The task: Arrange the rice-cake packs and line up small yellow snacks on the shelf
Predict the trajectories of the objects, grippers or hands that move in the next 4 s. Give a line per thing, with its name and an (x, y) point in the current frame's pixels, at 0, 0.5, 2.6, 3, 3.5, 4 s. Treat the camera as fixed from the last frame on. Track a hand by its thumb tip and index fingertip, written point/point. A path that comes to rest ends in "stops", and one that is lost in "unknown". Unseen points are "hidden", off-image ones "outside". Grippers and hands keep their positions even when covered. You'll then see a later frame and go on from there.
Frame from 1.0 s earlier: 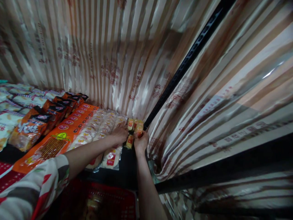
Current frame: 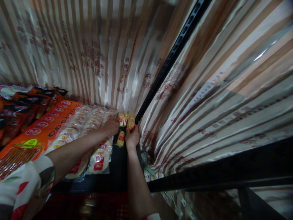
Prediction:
small yellow snack pack: (131, 125) (130, 125) (122, 121) (129, 121) (131, 129) (127, 123)
left hand: (117, 127)/(119, 127) (117, 127)/(118, 128) (115, 120)/(118, 111) (114, 122)/(118, 112) (114, 121)/(119, 117) (115, 121)/(119, 119)
right hand: (129, 129)/(134, 125) (128, 128)/(133, 124) (119, 121)/(121, 119) (126, 122)/(130, 121) (129, 133)/(134, 129) (128, 126)/(129, 121)

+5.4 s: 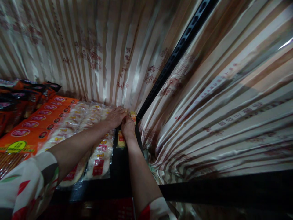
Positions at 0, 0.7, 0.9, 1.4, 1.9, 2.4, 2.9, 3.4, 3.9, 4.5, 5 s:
small yellow snack pack: hidden (129, 134) (129, 134) (129, 134) (130, 133) (130, 132) (130, 131) (131, 133) (131, 133) (134, 132) (136, 121)
left hand: (123, 117)/(127, 117) (123, 119)/(126, 119) (122, 118)/(125, 119) (123, 118)/(125, 119) (128, 119)/(131, 117) (127, 121)/(130, 118) (128, 121)/(130, 120) (130, 122)/(134, 121) (128, 123)/(132, 122) stops
right hand: (125, 120)/(122, 117) (135, 122)/(133, 120) (134, 122)/(132, 120) (131, 123)/(130, 119) (131, 123)/(129, 120) (132, 123)/(130, 119) (130, 136)/(134, 130) (128, 139)/(133, 134) (129, 137)/(134, 135) (134, 137)/(138, 132) (136, 128)/(136, 124)

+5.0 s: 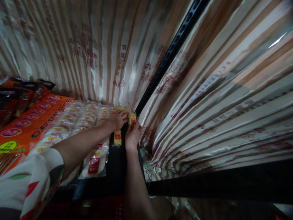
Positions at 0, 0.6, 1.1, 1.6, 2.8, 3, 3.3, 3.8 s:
right hand: (132, 127)/(133, 122) (132, 125)/(131, 120) (131, 125)/(133, 116) (129, 125)/(134, 116) (130, 125)/(131, 117) stops

